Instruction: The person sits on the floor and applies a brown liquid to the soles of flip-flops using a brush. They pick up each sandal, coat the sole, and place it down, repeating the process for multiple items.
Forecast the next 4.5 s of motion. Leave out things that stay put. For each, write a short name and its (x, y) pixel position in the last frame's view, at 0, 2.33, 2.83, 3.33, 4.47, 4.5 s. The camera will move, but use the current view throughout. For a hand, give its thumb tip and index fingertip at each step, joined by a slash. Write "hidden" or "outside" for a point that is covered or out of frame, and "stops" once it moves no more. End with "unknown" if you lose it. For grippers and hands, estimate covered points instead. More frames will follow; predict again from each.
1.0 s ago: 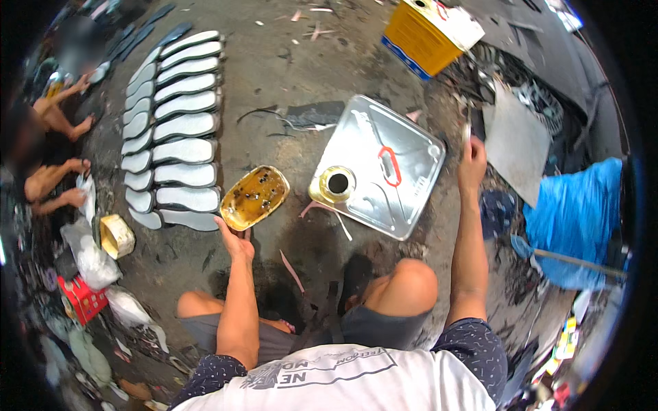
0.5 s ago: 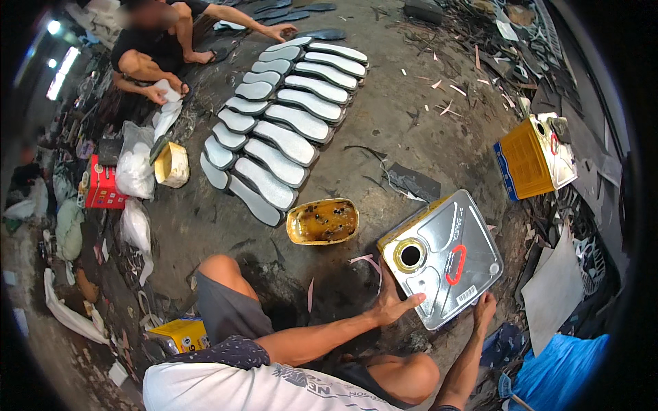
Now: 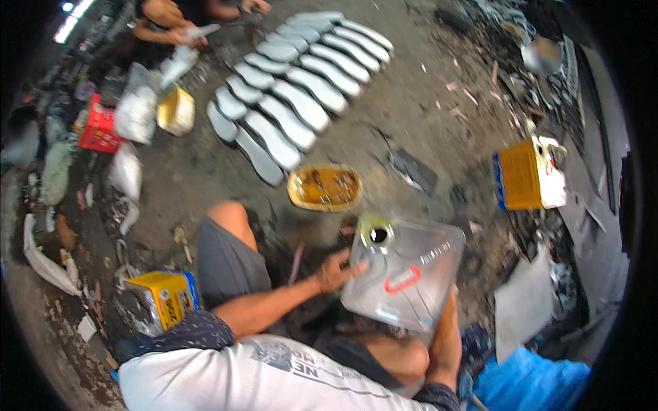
large yellow glue tin with red handle: (403, 272) (411, 198) (410, 198) (416, 199) (414, 209) (415, 211)
right hand: (445, 256)/(431, 259) (461, 197)/(512, 200) (468, 201)/(513, 200) (465, 200)/(513, 197) (479, 219)/(524, 217) (482, 221)/(523, 219)

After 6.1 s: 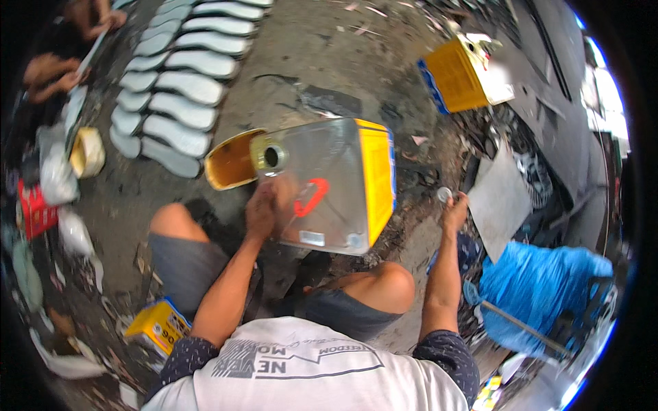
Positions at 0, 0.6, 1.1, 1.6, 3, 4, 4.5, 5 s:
yellow plastic glue tub: (232, 160) (232, 160) (232, 160) (232, 160) (232, 160) (252, 156) (261, 152) hidden
large yellow glue tin with red handle: (327, 185) (347, 182) (343, 180) (350, 181) (361, 175) (375, 172) stops
small round tin cap: (444, 194) (275, 151) (264, 76) (311, 113) (352, 143) stops
thin black rubber strip: (370, 176) (270, 150) (266, 110) (244, 124) (232, 94) (408, 181) stops
left hand: (264, 188)/(273, 191) (285, 181)/(291, 188) (291, 181)/(297, 183) (296, 181)/(300, 181) (326, 181)/(315, 169) (225, 163)/(230, 165) (221, 166)/(229, 157) unknown
right hand: (451, 197)/(458, 195) (287, 144)/(287, 137) (269, 67)/(276, 60) (311, 103)/(317, 95) (257, 93)/(269, 89) (452, 183)/(454, 176) (460, 221)/(460, 214) (500, 294)/(498, 282)

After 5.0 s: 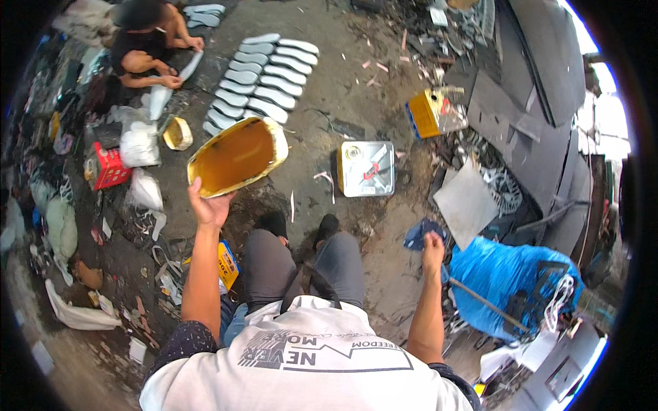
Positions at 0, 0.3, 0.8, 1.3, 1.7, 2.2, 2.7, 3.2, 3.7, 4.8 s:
yellow plastic glue tub: (236, 156) (145, 188) (114, 284) (108, 331) (98, 329) (53, 289) (27, 239) (12, 189) hidden hidden
left hand: (197, 177)/(212, 158) (124, 235)/(135, 207) (121, 318)/(123, 300) (121, 353)/(124, 343) (105, 348)/(112, 342) (55, 300)/(63, 296) (25, 247)/(29, 248) (10, 197)/(13, 197) unknown
right hand: (426, 236)/(428, 233) (414, 234)/(415, 233) (348, 157)/(351, 152) (263, 121)/(267, 120) (103, 117)/(108, 116) (121, 139)/(123, 136) (41, 124)/(43, 121) (67, 137)/(68, 135) (45, 74)/(48, 71) (77, 19)/(80, 18)

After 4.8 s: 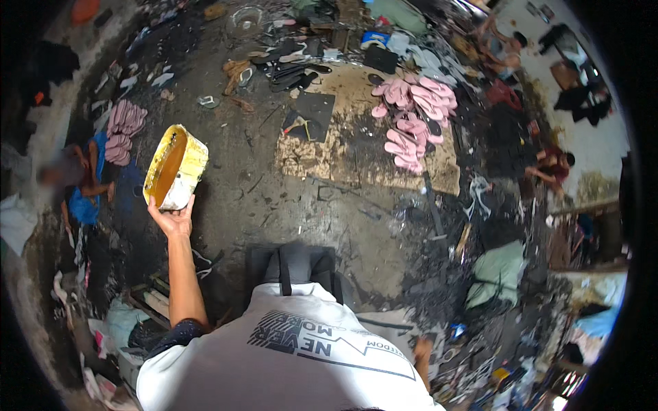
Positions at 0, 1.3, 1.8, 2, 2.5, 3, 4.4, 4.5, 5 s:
yellow plastic glue tub: (175, 167) (337, 105) (346, 125) (343, 121) (340, 119) stops
brush with red-tipped handle: (292, 127) (292, 127) (278, 126) (256, 107) (249, 89) (245, 88) (254, 77) (254, 90) (285, 145)
dark curved rubber scrap: (314, 123) (314, 123) (314, 123) (286, 101) (267, 88) (277, 84) (271, 49) (260, 61) (266, 122)
grey glue-edged rubber scrap: hidden (301, 128) (301, 128) (281, 117) (263, 100) (264, 93) (274, 58) (267, 74) (285, 135)
left hand: (140, 190)/(153, 181) (367, 119)/(359, 129) (367, 131)/(362, 136) (362, 127)/(358, 132) (356, 127)/(352, 131) (366, 135)/(363, 145) (250, 69)/(251, 72) (255, 79)/(255, 82) (290, 127)/(291, 125)
right hand: (410, 329)/(408, 333) (290, 84)/(287, 87) (276, 129)/(262, 131) (253, 112)/(243, 112) (248, 92)/(247, 91) (238, 87)/(242, 95) (244, 75)/(240, 79) (241, 72)/(237, 70) (248, 8)/outside

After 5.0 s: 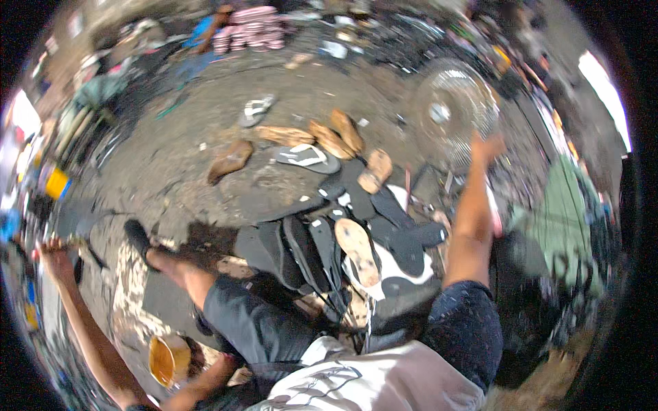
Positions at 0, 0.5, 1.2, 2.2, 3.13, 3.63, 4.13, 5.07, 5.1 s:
brush with red-tipped handle: (60, 247) (58, 285) (54, 274) (78, 211) (33, 288) hidden (45, 338) (73, 293) (82, 288)
dark curved rubber scrap: (82, 221) (88, 264) (95, 243) (124, 207) (214, 194) (214, 205) stops
grey glue-edged rubber scrap: (93, 257) (95, 296) (86, 283) (100, 256) (76, 317) (148, 225) (188, 220) (239, 214) (239, 214)
electric fan with wire cage: (452, 113) (436, 112) (445, 123) (434, 128) stops
left hand: (36, 242)/(42, 246) (38, 278)/(45, 283) (32, 267)/(39, 270) (39, 202)/(48, 210) unknown
right hand: (463, 133)/(491, 138) (458, 144)/(477, 152) (435, 126)/(456, 152) (204, 193)/(210, 137) (212, 211)/(212, 184) (146, 223)/(167, 228) (116, 227)/(111, 204) (73, 325)/(65, 310) (81, 315)/(75, 301)

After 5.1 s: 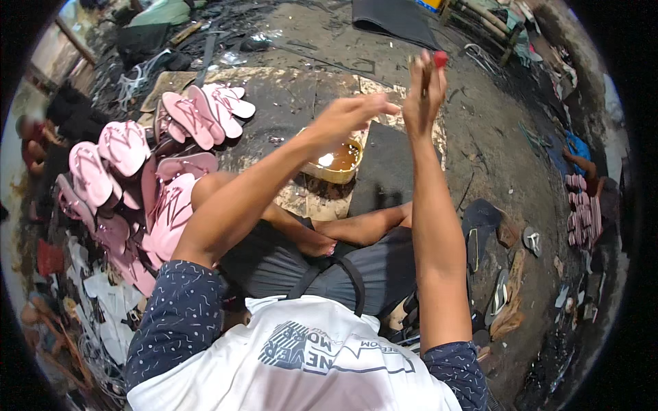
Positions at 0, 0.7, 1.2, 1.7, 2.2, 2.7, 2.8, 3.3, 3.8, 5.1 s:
brush with red-tipped handle: (429, 68) (399, 148) (441, 114) (359, 112) (317, 207) (472, 118) (460, 133) (363, 131) (366, 126) (383, 96)
pink flip-flop with black sole: (90, 175) (90, 175) (90, 175) (90, 175) (90, 175) (90, 175) (90, 175) (90, 154) (207, 179) (294, 158)
left hand: (368, 84)/(382, 85) (289, 132)/(293, 135) (170, 124)/(202, 130) (252, 118)/(257, 116) (296, 154)/(297, 143) (270, 124)/(270, 127) (205, 118)/(208, 127) (86, 172)/(82, 165) (203, 204)/(193, 181) (259, 156)/(288, 146)
right hand: (422, 72)/(429, 62) (406, 140)/(396, 138) (444, 109)/(429, 105) (363, 120)/(351, 114) (322, 215)/(322, 210) (477, 112)/(467, 108) (464, 130)/(458, 128) (356, 137)/(359, 138) (353, 138)/(355, 129) (353, 102)/(354, 93)

